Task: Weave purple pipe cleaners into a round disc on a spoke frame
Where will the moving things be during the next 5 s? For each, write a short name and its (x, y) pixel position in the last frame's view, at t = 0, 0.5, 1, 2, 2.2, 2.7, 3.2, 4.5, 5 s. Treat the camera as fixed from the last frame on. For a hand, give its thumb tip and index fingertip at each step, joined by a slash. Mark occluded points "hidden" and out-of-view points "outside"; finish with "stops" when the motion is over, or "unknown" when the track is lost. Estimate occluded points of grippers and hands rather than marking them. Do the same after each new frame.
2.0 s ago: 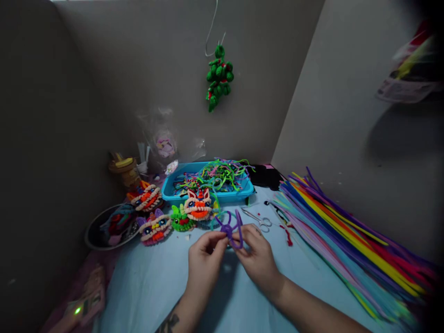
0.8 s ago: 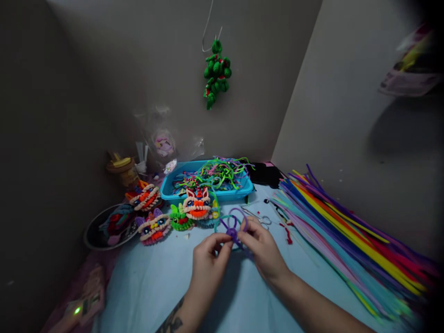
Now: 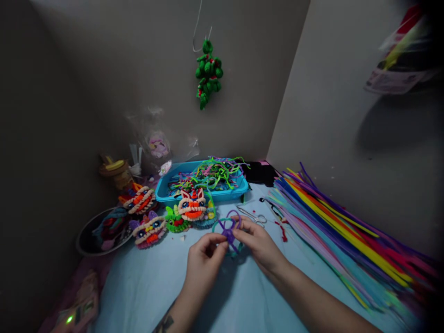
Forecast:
purple pipe cleaner weave on teal spoke ring: (228, 235) (231, 228) (223, 231) (216, 228) (224, 232) (215, 228) (216, 231) (219, 231) (215, 229)
left hand: (226, 243)/(225, 242) (223, 242)/(217, 230) (222, 241)/(214, 229) (216, 234)/(208, 229) (222, 240)/(214, 233) (215, 235)/(207, 230) (218, 236)/(210, 232) (220, 237)/(212, 234) (216, 234)/(208, 233)
right hand: (232, 229)/(233, 236) (235, 224)/(228, 225) (227, 231)/(222, 228) (236, 224)/(234, 223) (230, 234)/(230, 226) (244, 217)/(245, 218) (249, 219)/(250, 219) (226, 251)/(225, 245) (227, 245)/(227, 233)

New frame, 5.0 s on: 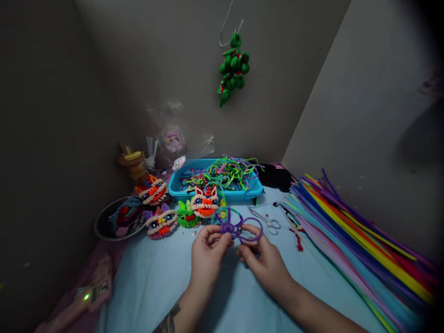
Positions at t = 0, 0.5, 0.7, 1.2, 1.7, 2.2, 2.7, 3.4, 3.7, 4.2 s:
purple pipe cleaner weave on teal spoke ring: (228, 228) (224, 225) (227, 226) (232, 229) (236, 232) (237, 233) (236, 232) (236, 232) (229, 228) (225, 227)
left hand: (231, 233)/(221, 231) (228, 231)/(217, 229) (229, 232)/(220, 229) (234, 235)/(224, 232) (235, 235)/(228, 234) (241, 242)/(230, 236) (241, 241)/(231, 238) (238, 240)/(228, 237) (234, 236)/(224, 234) (229, 231)/(219, 230)
right hand: (240, 246)/(239, 234) (240, 308)/(233, 310) (305, 296)/(242, 249) (252, 241)/(248, 236) (249, 241)/(245, 243) (249, 237)/(250, 237) (248, 239)/(243, 239) (243, 242)/(242, 237) (239, 260)/(236, 261) outside

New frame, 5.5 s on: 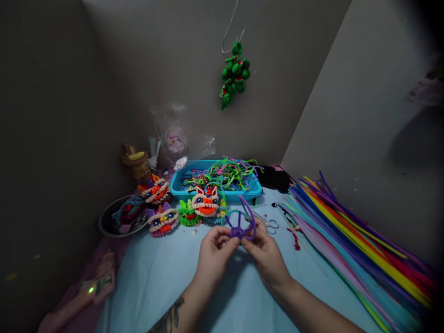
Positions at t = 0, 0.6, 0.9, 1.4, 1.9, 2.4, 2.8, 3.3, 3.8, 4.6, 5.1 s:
left hand: (240, 239)/(230, 235) (236, 234)/(226, 230) (242, 238)/(232, 232) (237, 235)/(228, 229) (240, 239)/(229, 228) (235, 235)/(221, 227) (237, 237)/(226, 227) (237, 239)/(229, 226) (239, 240)/(228, 227) (230, 239)/(220, 226) (232, 240)/(222, 226)
right hand: (241, 236)/(240, 235) (244, 234)/(248, 227) (247, 229)/(249, 235) (249, 225)/(246, 236) (249, 225)/(246, 235) (242, 234)/(241, 241) (244, 231)/(243, 240) (240, 235)/(242, 243) (256, 222)/(251, 221) (272, 218)/(269, 215) (256, 223)/(254, 221)

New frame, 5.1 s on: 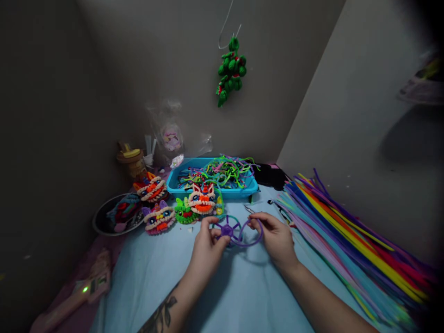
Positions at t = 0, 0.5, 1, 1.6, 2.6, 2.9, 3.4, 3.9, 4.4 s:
purple pipe cleaner weave on teal spoke ring: (228, 230) (229, 231) (228, 231) (224, 227) (225, 227) (218, 219) (212, 217) (228, 228) (228, 227)
left hand: (228, 237)/(218, 224) (230, 237)/(220, 224) (232, 235)/(219, 223) (229, 230)/(214, 221) (229, 230)/(215, 223) (219, 222)/(206, 218) (212, 218)/(198, 216) (233, 233)/(220, 227) (233, 234)/(221, 226)
right hand: (252, 220)/(250, 218) (254, 221)/(252, 219) (238, 245)/(233, 224) (236, 248)/(236, 216) (234, 246)/(228, 224) (263, 232)/(247, 222) (228, 285)/(211, 283) (242, 231)/(238, 229) (238, 236)/(236, 234)

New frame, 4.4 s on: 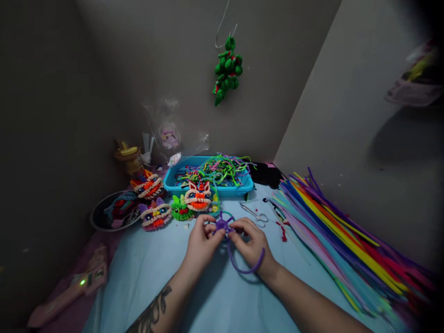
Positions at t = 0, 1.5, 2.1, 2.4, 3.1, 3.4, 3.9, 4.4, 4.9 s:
purple pipe cleaner weave on teal spoke ring: (222, 224) (219, 224) (226, 231) (228, 234) (233, 223) (228, 225) (229, 229) (227, 225) (223, 227)
left hand: (226, 230)/(215, 222) (222, 225)/(209, 221) (229, 235)/(218, 224) (231, 242)/(222, 228) (226, 232)/(220, 218) (230, 235)/(224, 215) (233, 236)/(225, 221) (230, 233)/(219, 217) (228, 231)/(217, 218)
right hand: (231, 232)/(230, 230) (227, 238)/(225, 234) (236, 228)/(236, 232) (235, 226)/(239, 233) (239, 219)/(238, 228) (234, 225)/(233, 231) (235, 227)/(236, 233) (241, 222)/(240, 215) (255, 214)/(252, 214)

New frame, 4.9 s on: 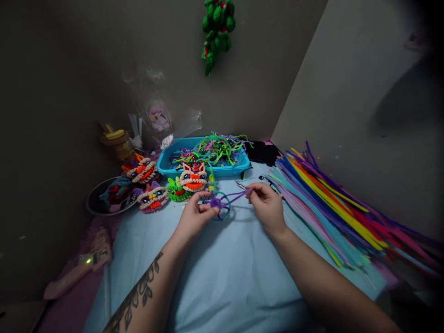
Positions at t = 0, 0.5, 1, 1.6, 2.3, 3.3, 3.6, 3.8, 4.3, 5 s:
purple pipe cleaner weave on teal spoke ring: (218, 204) (218, 206) (222, 209) (218, 203) (217, 200) (211, 198) (212, 198) (217, 200) (221, 203) (220, 203)
left hand: (222, 208)/(211, 197) (222, 209)/(212, 199) (226, 214)/(216, 201) (222, 205)/(211, 195) (220, 203)/(210, 195) (213, 199)/(200, 196) (214, 201)/(202, 196) (219, 205)/(207, 197) (223, 209)/(212, 200) (221, 209)/(211, 199)
right hand: (249, 190)/(247, 190) (245, 193)/(243, 195) (243, 197)/(240, 198) (231, 210)/(226, 200) (231, 209)/(230, 184) (226, 244)/(215, 253) (234, 208)/(228, 208) (231, 206)/(230, 206) (230, 204)/(229, 205) (228, 205)/(226, 206)

